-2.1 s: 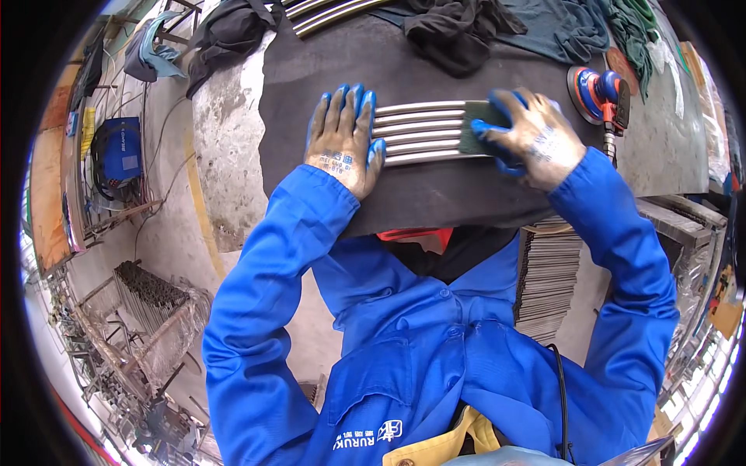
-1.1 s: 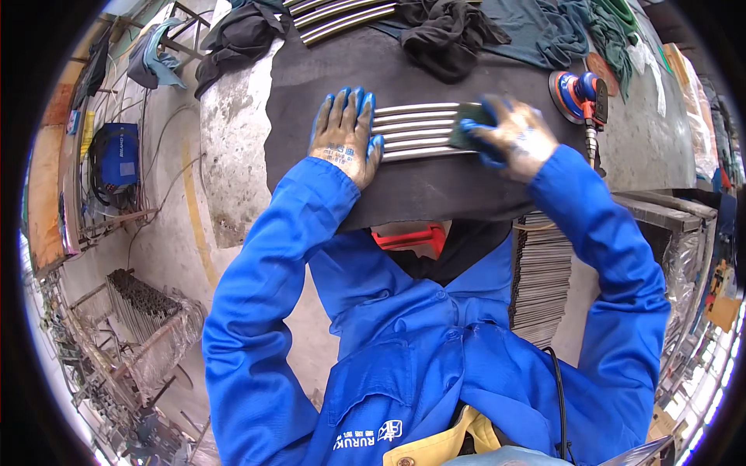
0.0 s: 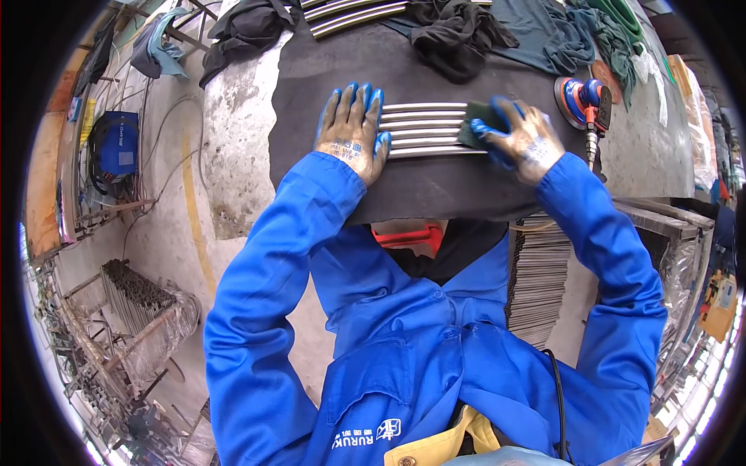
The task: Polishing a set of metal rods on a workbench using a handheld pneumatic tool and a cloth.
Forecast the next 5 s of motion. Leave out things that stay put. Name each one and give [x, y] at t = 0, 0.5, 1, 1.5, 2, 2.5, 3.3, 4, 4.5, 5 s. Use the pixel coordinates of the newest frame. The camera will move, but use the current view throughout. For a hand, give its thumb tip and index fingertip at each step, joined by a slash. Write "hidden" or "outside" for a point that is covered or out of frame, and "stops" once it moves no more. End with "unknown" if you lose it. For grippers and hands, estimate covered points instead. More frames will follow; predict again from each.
green scouring pad: [480, 126] [527, 64] [538, 41] stops
crumpled black cloth: [459, 38] [459, 38] [448, 21] [457, 126] [524, 129] [431, 123] [608, 74] [419, 112] [526, 109] [437, 133]
right hand: [471, 136]/[483, 103] [528, 86]/[523, 51] [439, 45]/[428, 4] [475, 151]/[466, 100] [539, 149]/[534, 114] [382, 147]/[390, 111] [588, 97]/[597, 61] [395, 149]/[381, 120] [512, 123]/[514, 89] [452, 147]/[460, 96]

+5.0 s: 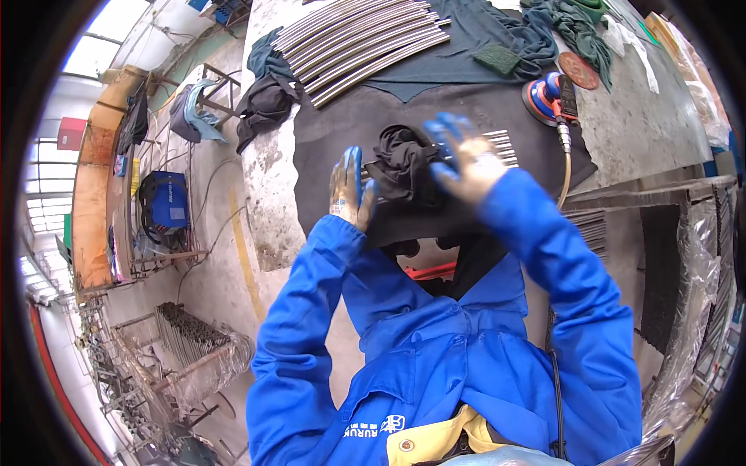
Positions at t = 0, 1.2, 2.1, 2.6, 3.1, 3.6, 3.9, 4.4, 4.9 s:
crumpled black cloth: [407, 165] [322, 197] [469, 146] [321, 189] [314, 191] [473, 152] [395, 171] [317, 192] [363, 188]
left hand: [381, 191]/[359, 154] [327, 216]/[307, 182] [472, 180]/[466, 135] [333, 212]/[318, 182] [320, 207]/[305, 182] [477, 182]/[474, 138] [403, 193]/[393, 156] [320, 215]/[307, 185] [368, 210]/[355, 169]
right hand: [436, 175]/[433, 130] [486, 180]/[480, 131] [486, 165]/[479, 126] [485, 167]/[479, 126] unknown

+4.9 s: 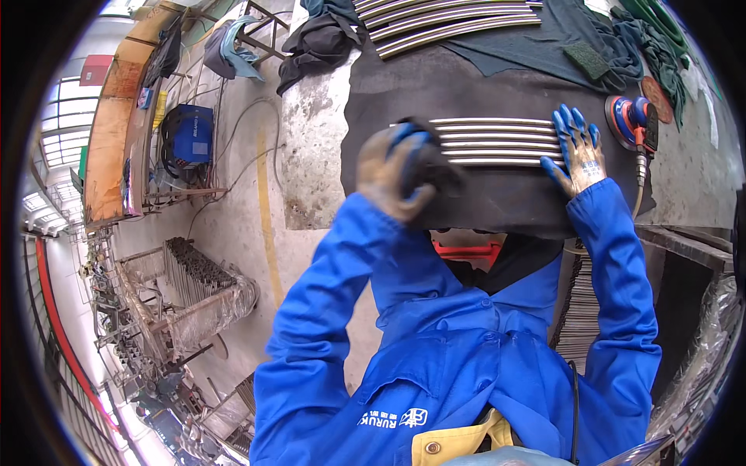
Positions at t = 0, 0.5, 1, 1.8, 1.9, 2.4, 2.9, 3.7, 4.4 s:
crumpled black cloth: [427, 161] [488, 144] [346, 104] [334, 115] [334, 115] [334, 115] [334, 115] hidden hidden
bunch of curved steel rods: [487, 141] [487, 141] [487, 141] [499, 136] [510, 141] [513, 177] [541, 371] [579, 334] hidden
left hand: [427, 187]/[424, 138] [489, 170]/[489, 129] [348, 123]/[344, 87] [423, 169]/[429, 125] [424, 166]/[434, 122] [414, 146]/[416, 128] [451, 241]/[460, 230] [684, 328]/[700, 350] unknown

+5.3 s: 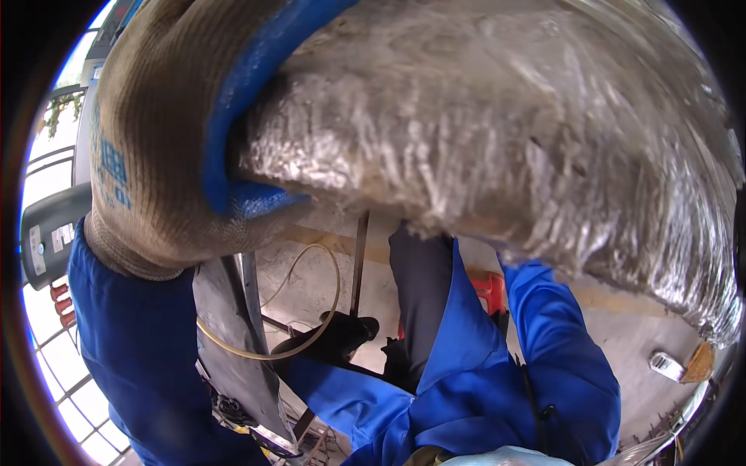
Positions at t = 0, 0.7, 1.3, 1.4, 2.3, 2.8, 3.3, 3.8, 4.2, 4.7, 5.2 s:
crumpled black cloth: hidden hidden hidden hidden [235, 411] [234, 390] hidden hidden hidden hidden hidden
bunch of curved steel rods: hidden hidden hidden hidden hidden hidden hidden [179, 304] [178, 303] [173, 312] [179, 323]
right hand: [481, 211]/[488, 182] [454, 189]/[458, 166] [491, 184]/[513, 178] [479, 179]/[500, 173] [329, 188]/[338, 191] [308, 167]/[322, 167] [233, 286]/[191, 274] [244, 312]/[202, 295] [245, 309]/[208, 293] [245, 307]/[213, 293] [240, 303]/[211, 289]

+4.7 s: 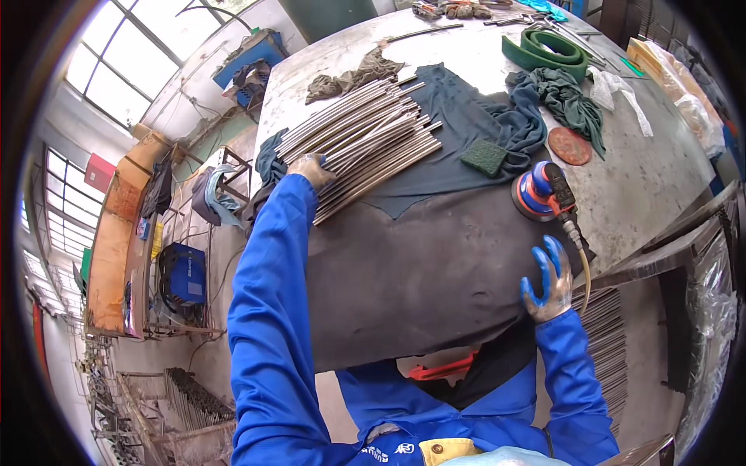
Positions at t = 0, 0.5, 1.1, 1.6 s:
bunch of curved steel rods: [368, 142] [365, 156] [419, 281] [413, 263]
left hand: [329, 179]/[321, 167] [335, 204]/[330, 190] [383, 317]/[371, 268] [372, 298]/[364, 259]
right hand: [525, 283]/[537, 251] [527, 277]/[537, 246] [472, 291]/[461, 241] [468, 271]/[455, 236]

